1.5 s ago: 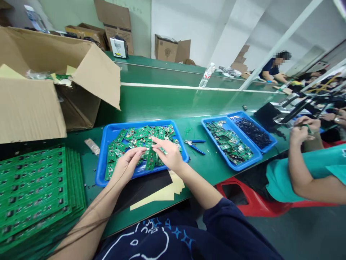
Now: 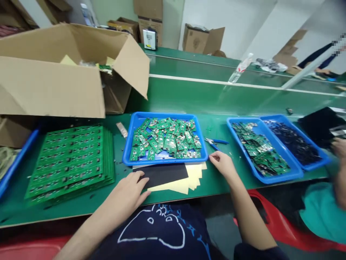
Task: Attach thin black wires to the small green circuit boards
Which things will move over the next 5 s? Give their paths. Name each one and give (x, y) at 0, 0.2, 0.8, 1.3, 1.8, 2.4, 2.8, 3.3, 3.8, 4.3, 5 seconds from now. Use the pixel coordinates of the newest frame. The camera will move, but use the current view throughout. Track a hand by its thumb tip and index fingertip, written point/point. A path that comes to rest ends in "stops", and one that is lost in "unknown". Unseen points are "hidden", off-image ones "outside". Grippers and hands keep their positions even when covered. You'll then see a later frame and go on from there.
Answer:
thin black strip: hidden hidden hidden hidden (267, 165) (219, 158) (217, 157) (174, 139) (172, 140) stops
black adhesive sheet: (161, 175) (161, 175) (171, 175) (164, 177) (169, 183) (162, 175) stops
left hand: (149, 189)/(149, 181) (145, 194)/(146, 182) (143, 202)/(147, 187) (152, 191)/(152, 184) (157, 195)/(162, 175) (173, 153)/(177, 152) (169, 148)/(171, 150) (173, 142)/(169, 142) (171, 143)/(170, 144) stops
right hand: (210, 156)/(211, 159) (211, 156)/(212, 157) (141, 181)/(138, 180) (201, 164)/(201, 164) (277, 163)/(278, 162) (226, 146)/(228, 145) (219, 146)/(220, 142) (177, 140)/(172, 139) (178, 142)/(177, 142) (175, 144)/(170, 145) (175, 144)/(173, 147)

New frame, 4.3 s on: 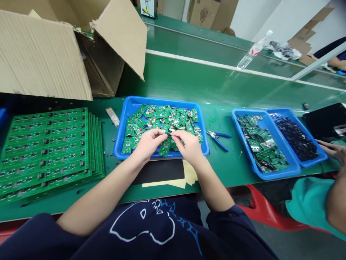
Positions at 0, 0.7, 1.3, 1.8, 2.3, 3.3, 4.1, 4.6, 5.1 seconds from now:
thin black strip: (169, 133) (170, 134) (170, 136) (171, 135) (173, 133) (171, 135) (177, 133) (178, 135) (179, 134)
left hand: (169, 136)/(166, 139) (169, 137)/(168, 138) (168, 138)/(168, 139) (170, 140)/(170, 138) (171, 135)/(169, 139) (163, 131)/(163, 135) (168, 139)/(169, 139) (173, 147)/(175, 141) (170, 144)/(172, 137)
right hand: (174, 137)/(168, 138) (174, 137)/(172, 140) (174, 138)/(172, 141) (175, 137)/(173, 141) (174, 136)/(172, 133) (172, 140)/(169, 140) (177, 133)/(178, 137) (180, 136)/(180, 139) (176, 144)/(173, 140)

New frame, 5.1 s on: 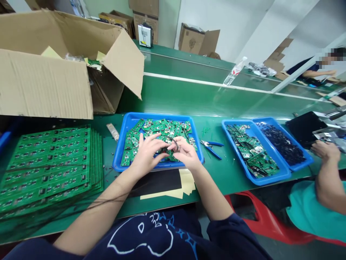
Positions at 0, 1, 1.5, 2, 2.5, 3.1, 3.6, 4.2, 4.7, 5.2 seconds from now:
small green circuit board: (163, 149) (160, 145) (161, 145) (163, 149) (165, 153) (161, 156) (159, 164) (161, 149) (156, 143) (161, 146)
thin black strip: (175, 145) (170, 157) (173, 158) (174, 158) (172, 148) (168, 149) (173, 147) (175, 144) (169, 148) (166, 147)
left hand: (167, 154)/(169, 148) (161, 146)/(161, 142) (162, 147)/(162, 142) (167, 153)/(166, 146) (167, 156)/(168, 149) (164, 160)/(166, 153) (163, 164)/(164, 156) (164, 153)/(165, 144) (159, 147)/(160, 139) (159, 148)/(162, 144)
right hand: (173, 154)/(170, 150) (167, 152)/(164, 143) (168, 151)/(166, 144) (168, 151)/(169, 149) (173, 149)/(170, 148) (174, 150)/(170, 151) (184, 143)/(173, 139) (170, 150)/(167, 151) (167, 155)/(161, 155) (170, 148)/(167, 138)

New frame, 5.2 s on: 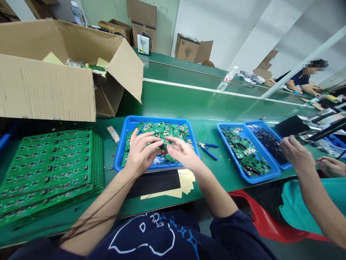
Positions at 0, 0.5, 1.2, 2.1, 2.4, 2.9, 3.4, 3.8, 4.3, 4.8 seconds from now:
small green circuit board: (162, 146) (161, 145) (163, 147) (160, 153) (163, 157) (174, 158) (257, 147) hidden hidden hidden
small green circuit board: hidden hidden hidden hidden hidden hidden hidden hidden (158, 146) (147, 146)
thin black strip: (167, 147) (170, 161) (170, 157) (171, 143) (173, 141) (184, 141) (174, 146) (167, 150) (163, 143) (161, 150)
left hand: (160, 149)/(163, 144) (160, 147)/(162, 142) (163, 149)/(165, 144) (160, 147)/(161, 152) (163, 149)/(164, 153) (169, 153)/(168, 152) (167, 158)/(162, 159) (163, 155)/(161, 156) (159, 147)/(158, 146) (148, 137)/(148, 140)
right hand: (171, 148)/(168, 139) (167, 149)/(166, 147) (168, 149)/(168, 149) (166, 150)/(165, 145) (168, 149)/(164, 148) (179, 148)/(176, 147) (253, 145)/(251, 143) (238, 136)/(238, 130) (161, 147)/(159, 147) (170, 162)/(167, 133)

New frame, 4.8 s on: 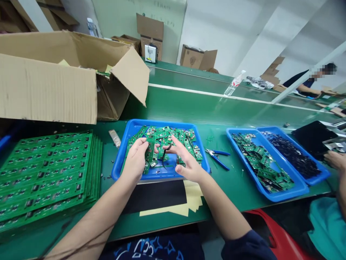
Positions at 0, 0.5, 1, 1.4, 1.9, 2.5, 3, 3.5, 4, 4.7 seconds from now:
small green circuit board: (149, 152) (156, 153) (151, 152) (157, 153) (161, 163) (162, 168) (162, 165) (163, 162) (165, 161) (167, 158)
thin black strip: (164, 157) (166, 169) (168, 171) (170, 155) (168, 153) (168, 155) (168, 155) (168, 155) (169, 154) (171, 155)
left hand: (150, 141)/(150, 145) (166, 156)/(160, 162) (161, 154)/(156, 158) (167, 153)/(160, 159) (165, 155)/(160, 167) (165, 157)/(168, 171) (164, 157)/(166, 171) (165, 157)/(166, 172) (167, 155)/(165, 171) (167, 155)/(164, 169)
right hand: (175, 172)/(171, 137) (175, 181)/(170, 140) (194, 143)/(180, 134) (173, 159)/(173, 165) (172, 159)/(171, 164) (172, 159)/(172, 166) (171, 160)/(171, 166) (171, 160)/(170, 165) (172, 159)/(172, 163) (185, 152)/(183, 140)

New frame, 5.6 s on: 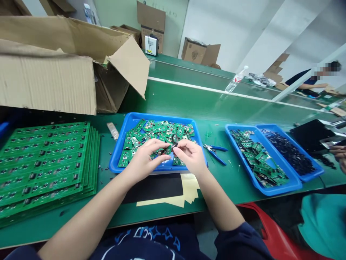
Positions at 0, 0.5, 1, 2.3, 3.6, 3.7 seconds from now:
small green circuit board: (164, 150) (159, 143) (161, 146) (167, 150) (169, 164) (169, 164)
thin black strip: (174, 145) (184, 149) (172, 165) (171, 153) (178, 148) (177, 149)
left hand: (171, 156)/(171, 147) (162, 146)/(163, 138) (160, 147)/(165, 141) (169, 155)/(169, 146) (173, 162)/(175, 159) (173, 162)/(175, 159)
right hand: (174, 150)/(176, 151) (175, 154)/(169, 159) (201, 130)/(188, 131) (170, 153)/(170, 155) (182, 149)/(177, 150) (182, 151)/(176, 152)

